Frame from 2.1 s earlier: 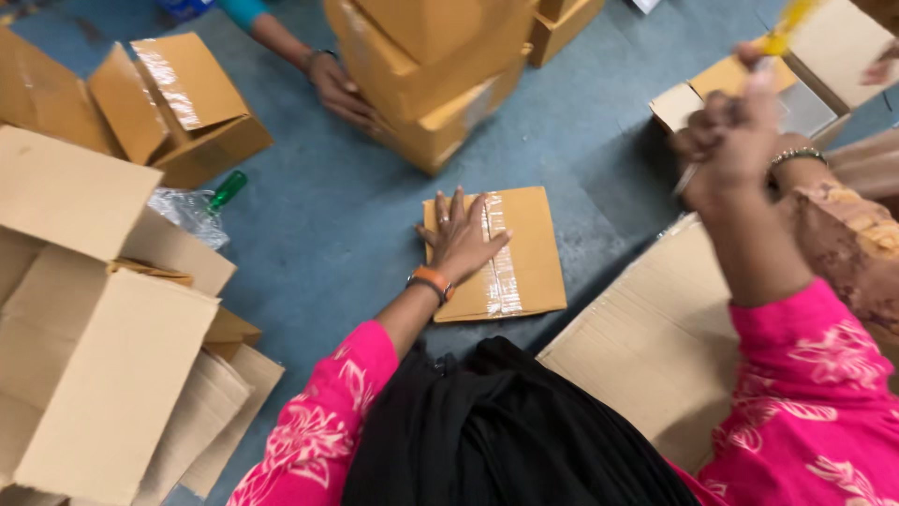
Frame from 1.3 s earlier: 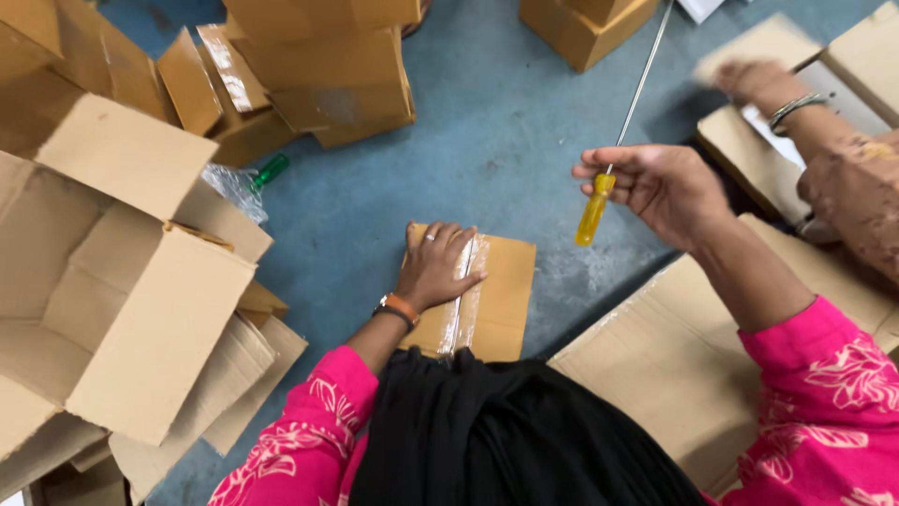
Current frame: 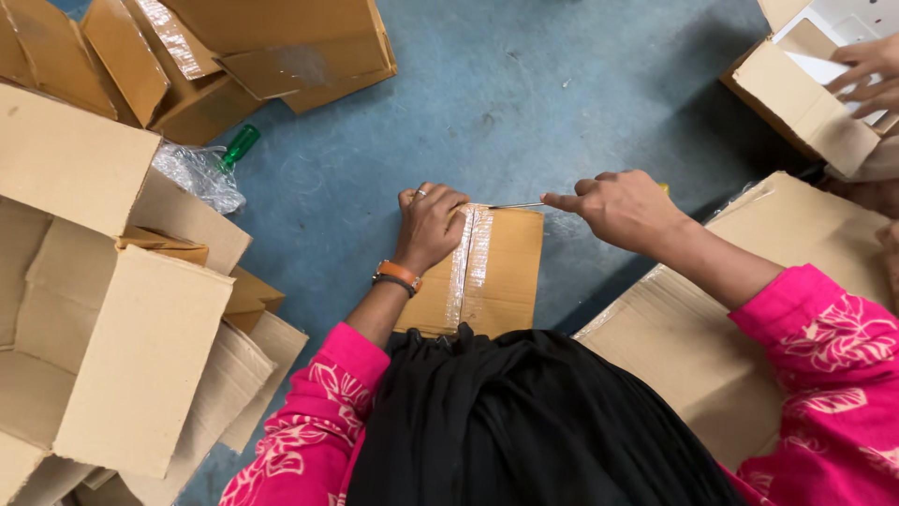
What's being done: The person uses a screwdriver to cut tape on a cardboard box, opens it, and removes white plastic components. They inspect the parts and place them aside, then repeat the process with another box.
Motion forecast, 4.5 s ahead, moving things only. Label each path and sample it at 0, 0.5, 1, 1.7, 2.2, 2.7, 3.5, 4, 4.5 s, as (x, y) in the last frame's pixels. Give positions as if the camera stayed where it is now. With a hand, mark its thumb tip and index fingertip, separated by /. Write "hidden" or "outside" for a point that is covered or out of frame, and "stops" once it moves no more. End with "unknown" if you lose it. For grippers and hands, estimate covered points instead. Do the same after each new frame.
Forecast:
small taped cardboard box: (473, 271) (470, 269) (470, 269) (476, 266) (457, 285) (464, 293) (461, 295) (456, 288) (458, 275)
yellow-handled screwdriver: (569, 202) (536, 208) (531, 200) (572, 232) (569, 232) (537, 240) (540, 270) (523, 256) (517, 266)
left hand: (461, 212)/(465, 204) (435, 186)/(441, 173) (440, 190)/(446, 185) (460, 218)/(456, 209) (423, 213)/(418, 229) (439, 289)/(434, 280) (466, 309)/(436, 293) (455, 290)/(422, 273) (457, 291)/(424, 276)
right hand: (596, 204)/(545, 195) (549, 219)/(511, 198) (535, 208)/(488, 194) (574, 246)/(549, 224) (562, 241)/(547, 221) (543, 255)/(515, 229) (554, 273)/(498, 270) (520, 267)/(481, 254) (505, 292)/(511, 283)

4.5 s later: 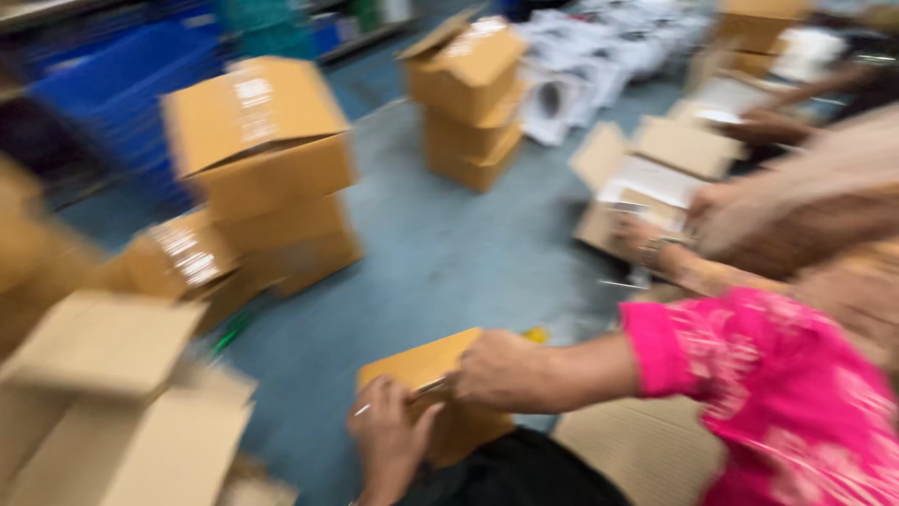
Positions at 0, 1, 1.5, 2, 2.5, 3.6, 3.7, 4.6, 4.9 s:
small taped cardboard box: (435, 394) (442, 403) (442, 403) (443, 398) (443, 400) (442, 395) (440, 394) (465, 399) (448, 404)
yellow-handled screwdriver: (478, 367) (511, 364) (506, 362) (506, 375) (506, 399) (497, 381) (500, 374) (373, 353) (492, 338)
right hand: (473, 390)/(477, 383) (510, 375)/(471, 372) (514, 367)/(469, 370) (508, 386)/(488, 379) (509, 401)/(502, 399) (502, 386)/(489, 379) (508, 377)/(485, 370) (428, 388)/(428, 379) (485, 347)/(480, 352)

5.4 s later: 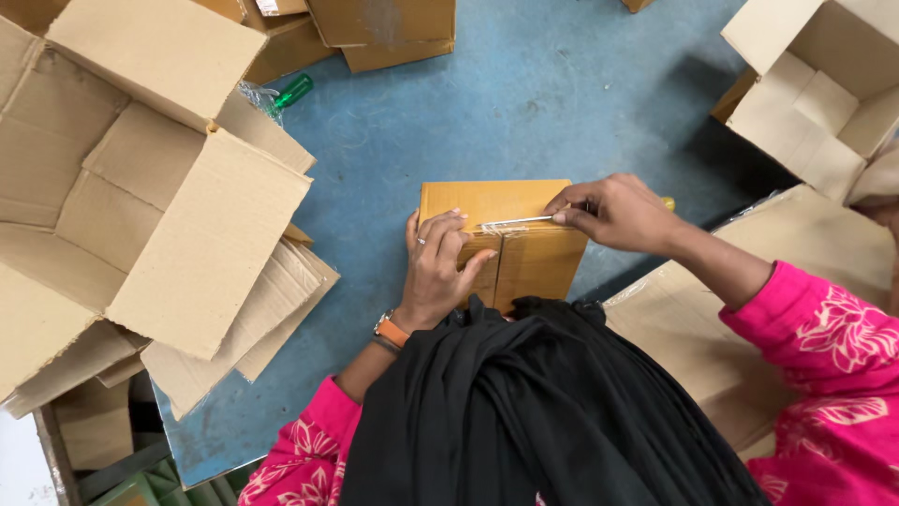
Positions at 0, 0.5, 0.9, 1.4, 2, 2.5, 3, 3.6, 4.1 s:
small taped cardboard box: (500, 242) (504, 244) (485, 231) (494, 229) (476, 234) (476, 236) (474, 235) (481, 203) (485, 261)
yellow-handled screwdriver: (569, 216) (585, 128) (579, 212) (549, 208) (518, 228) (488, 232) (530, 259) (593, 254) (569, 254)
left hand: (491, 254)/(466, 242) (493, 256)/(474, 228) (473, 215)/(470, 192) (462, 173)/(463, 173) (440, 172)/(440, 182) (441, 168)/(440, 176) (446, 168)/(445, 175) (440, 154)/(429, 165) (443, 241)/(433, 261)
right hand: (562, 219)/(552, 214) (587, 134)/(575, 136) (578, 222)/(565, 198) (551, 221)/(541, 201) (528, 239)/(494, 208) (485, 227)/(461, 188) (536, 286)/(510, 243) (598, 262)/(595, 221) (559, 250)/(559, 226)

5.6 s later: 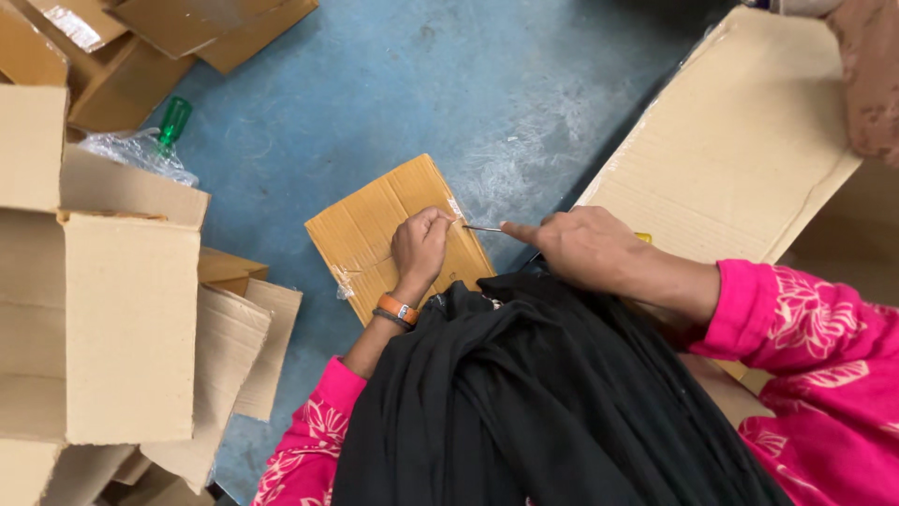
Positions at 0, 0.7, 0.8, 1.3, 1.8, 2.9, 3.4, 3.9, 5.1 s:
small taped cardboard box: (398, 242) (398, 239) (396, 237) (402, 209) (378, 205) (390, 248) (383, 249) (391, 244) (389, 241)
yellow-handled screwdriver: (548, 233) (535, 235) (528, 233) (494, 206) (490, 194) (501, 175) (500, 198) (512, 203) (510, 207)
left hand: (442, 218)/(451, 223) (442, 215)/(444, 225) (441, 215)/(443, 226) (435, 183)/(436, 181) (429, 172)/(430, 178) (435, 238)/(399, 173) (414, 217)/(424, 190) (415, 226)/(394, 167) (417, 220)/(409, 167)
right hand: (551, 249)/(503, 215) (524, 244)/(490, 217) (519, 243)/(488, 216) (486, 220)/(489, 217) (477, 218)/(481, 209) (505, 185)/(476, 159) (500, 205)/(478, 190) (505, 206)/(479, 191) (507, 209)/(477, 198)

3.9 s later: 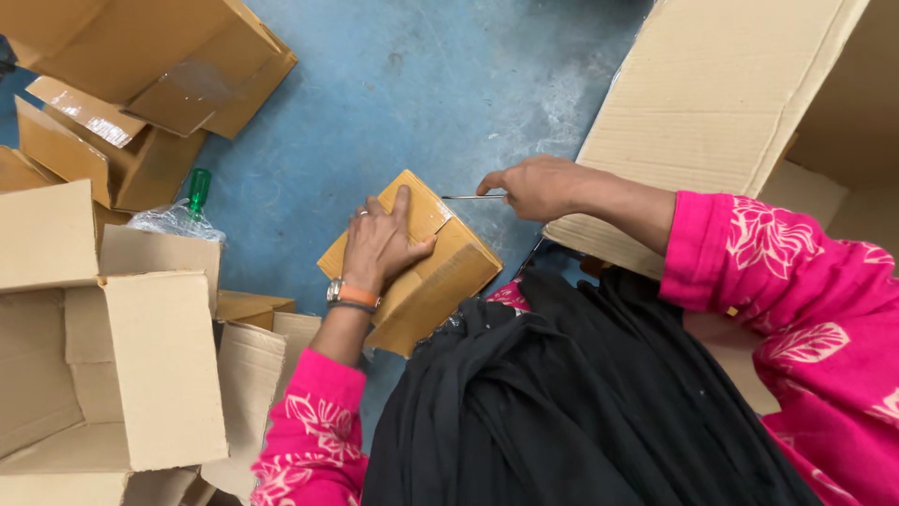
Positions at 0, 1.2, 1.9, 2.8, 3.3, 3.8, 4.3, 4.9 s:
small taped cardboard box: (410, 261) (407, 258) (407, 256) (407, 257) (406, 257) (396, 237) (392, 238) (385, 226)
yellow-handled screwdriver: (513, 195) (512, 200) (502, 212) (511, 211) (521, 202) (495, 129) (446, 115) hidden
left hand: (429, 239)/(399, 189) (430, 234)/(413, 186) (427, 230)/(411, 184) (429, 229)/(413, 183) (428, 213)/(401, 184) (319, 147)/(309, 153) (365, 222)/(341, 207) (328, 197)/(300, 174)
right hand: (506, 200)/(479, 191) (509, 203)/(480, 199) (507, 217)/(461, 199) (524, 213)/(475, 203) (524, 223)/(472, 209) (498, 140)/(474, 118) (477, 130)/(438, 112) (384, 240)/(354, 170)

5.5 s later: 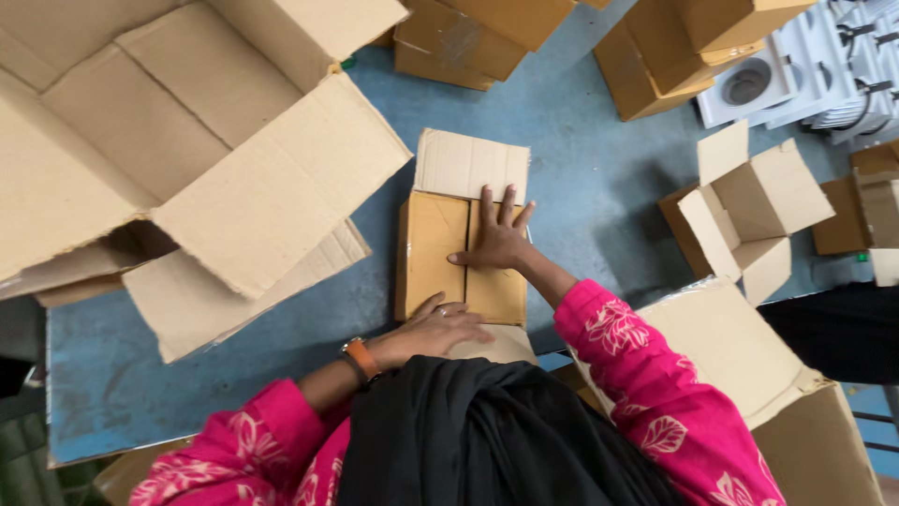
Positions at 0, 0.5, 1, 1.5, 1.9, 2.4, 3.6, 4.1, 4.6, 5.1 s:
small taped cardboard box: (464, 256) (466, 262) (491, 250) (492, 251) (502, 244) (512, 243) (489, 259) (489, 263) (503, 263) (503, 263)
white bracket strip: hidden (488, 233) (488, 233) (488, 233) (488, 233) (488, 233) (470, 238) (473, 273) (498, 280) (531, 253)
left hand: (471, 365)/(495, 340) (479, 365)/(499, 319) (516, 318)/(494, 292) (471, 350)/(448, 306) (443, 303)/(437, 292) (500, 357)/(515, 304) (447, 295)/(445, 291) (449, 280)/(444, 270) (477, 311)/(479, 297) (499, 335)/(502, 322)
right hand: (457, 261)/(495, 191) (570, 249)/(568, 193) (537, 252)/(540, 251) (509, 263)/(500, 244) (488, 239)/(470, 204) (489, 287)/(478, 259) (457, 244)/(450, 227) (475, 267)/(454, 254) (508, 280)/(496, 269) (540, 259)/(531, 233)

